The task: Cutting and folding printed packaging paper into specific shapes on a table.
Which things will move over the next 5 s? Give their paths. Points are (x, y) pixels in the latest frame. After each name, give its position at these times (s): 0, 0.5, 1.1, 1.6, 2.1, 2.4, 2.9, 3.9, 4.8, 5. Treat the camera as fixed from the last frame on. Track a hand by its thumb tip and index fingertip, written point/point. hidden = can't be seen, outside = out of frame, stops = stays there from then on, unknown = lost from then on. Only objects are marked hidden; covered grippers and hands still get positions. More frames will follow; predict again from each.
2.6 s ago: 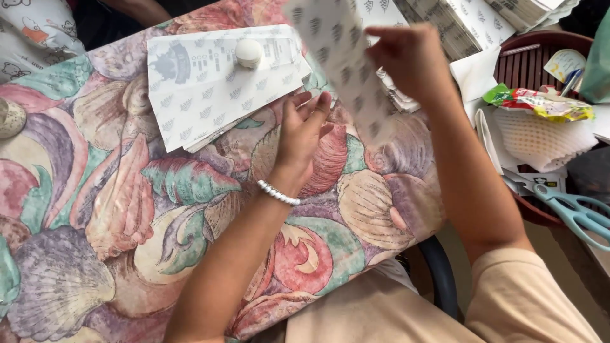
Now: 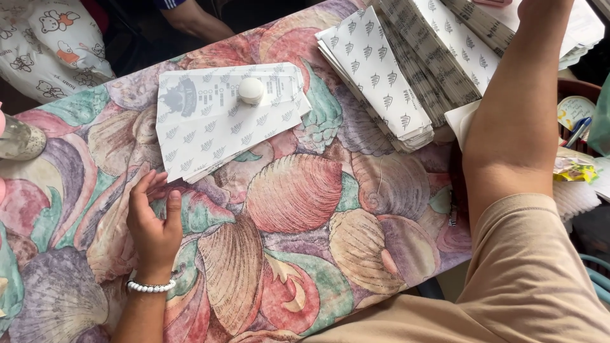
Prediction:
white printed packaging sheets: (224, 116) (224, 116) (224, 116) (225, 118) (219, 122) (220, 127) (214, 127) (218, 127) (188, 173) (200, 164)
small white-capped bottle: (251, 91) (251, 91) (251, 91) (251, 91) (251, 91) (251, 91) (251, 91) (251, 91) (251, 91) (231, 110)
left hand: (173, 191)/(152, 172) (175, 190)/(155, 172) (214, 181)/(208, 154) (209, 177)/(175, 150) (211, 183)/(193, 159) (199, 176)/(207, 175) (191, 165)/(167, 154) (189, 167)/(198, 158) (95, 168)/(142, 149) (137, 171)/(140, 163)

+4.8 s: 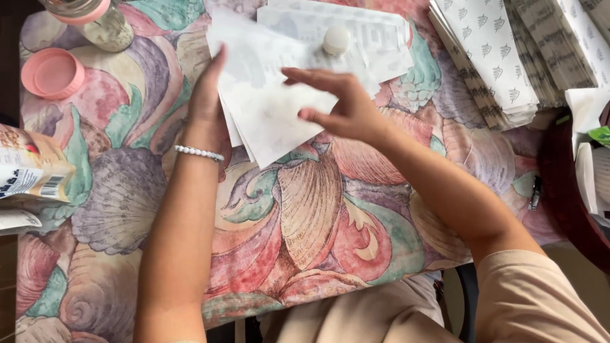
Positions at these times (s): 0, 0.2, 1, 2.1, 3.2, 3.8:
white printed packaging sheets: (278, 93) (283, 92) (299, 116) (320, 112) (314, 122) (322, 122)
small white-capped bottle: (335, 41) (331, 41) (361, 32) (361, 32) hidden hidden
left hand: (222, 48)/(256, 49) (241, 73)/(241, 68) (237, 109)/(237, 84) (240, 127)/(241, 122) (260, 136)/(252, 109) (253, 133)/(249, 115)
right hand: (294, 111)/(288, 66) (319, 56)/(315, 48) (387, 87)/(402, 43) (387, 115)/(422, 61) (381, 122)/(396, 80) (381, 129)/(391, 86)

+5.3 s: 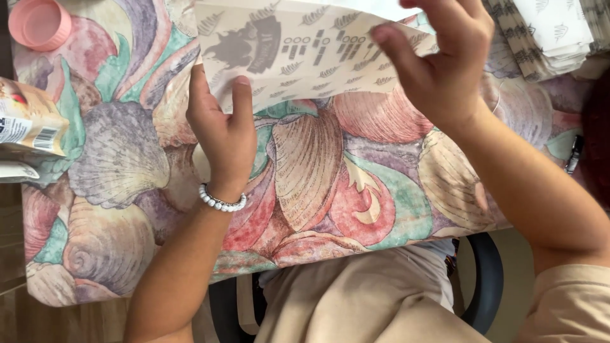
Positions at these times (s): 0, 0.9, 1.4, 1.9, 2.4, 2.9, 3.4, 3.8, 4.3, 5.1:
white printed packaging sheets: (305, 52) (307, 126) (343, 176) (343, 177) (339, 177) (339, 179) (340, 182) (338, 183) (350, 180) (346, 179)
left hand: (240, 78)/(198, 57) (243, 156)/(235, 176) (280, 119)/(279, 109) (277, 124)/(274, 123) (278, 124)/(280, 120) (281, 125)/(279, 120) (282, 126)/(281, 129) (250, 132)/(249, 127) (292, 151)/(307, 117) (295, 149)/(316, 118)
right hand: (376, 30)/outside (347, 51)/(356, 66) (333, 113)/(331, 111) (332, 114)/(333, 112) (342, 117)/(331, 116) (345, 123)/(324, 116) (339, 129)/(312, 123) (344, 126)/(310, 123) (360, 116)/(339, 122) (374, 119)/(345, 119)

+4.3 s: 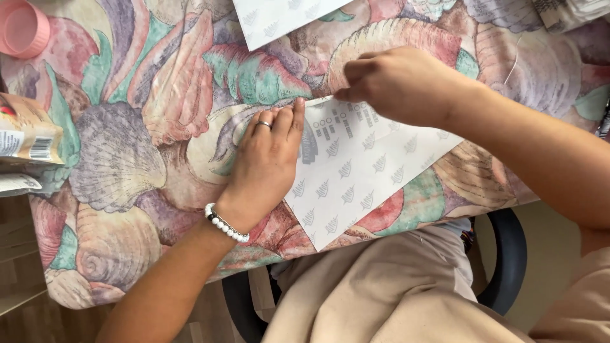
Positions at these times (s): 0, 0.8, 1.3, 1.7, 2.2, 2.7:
left hand: (287, 138)/(300, 101) (290, 136)/(310, 100) (300, 126)/(319, 104) (317, 131)/(334, 98) (319, 129)/(335, 91) (312, 128)/(341, 94)
right hand: (358, 93)/(336, 102) (374, 95)/(343, 99) (370, 98)/(344, 99) (419, 75)/(404, 85) (412, 88)/(391, 90) (412, 90)/(378, 87)

